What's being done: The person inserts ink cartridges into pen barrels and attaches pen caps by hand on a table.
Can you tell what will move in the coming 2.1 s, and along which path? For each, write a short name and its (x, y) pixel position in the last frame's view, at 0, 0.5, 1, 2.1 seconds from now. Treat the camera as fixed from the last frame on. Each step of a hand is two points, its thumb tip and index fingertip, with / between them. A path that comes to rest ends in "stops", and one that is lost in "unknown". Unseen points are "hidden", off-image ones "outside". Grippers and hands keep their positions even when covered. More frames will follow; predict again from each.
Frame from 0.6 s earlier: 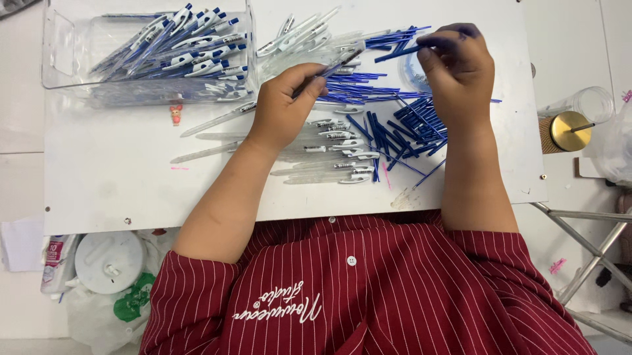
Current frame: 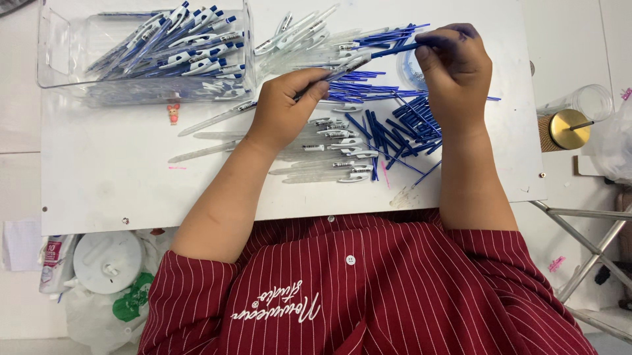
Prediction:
clear pen barrel with white clip: (336, 72) (337, 80) (339, 85) (340, 84)
blue pen insert with ink cartridge: (397, 50) (394, 59) (377, 76) (369, 78)
left hand: (325, 85)/(333, 74) (330, 93)/(334, 78) (329, 96)/(334, 84) (325, 98)/(331, 86)
right hand: (420, 46)/(420, 37) (411, 55)/(409, 47) (380, 76)/(377, 77) (415, 58)/(403, 89)

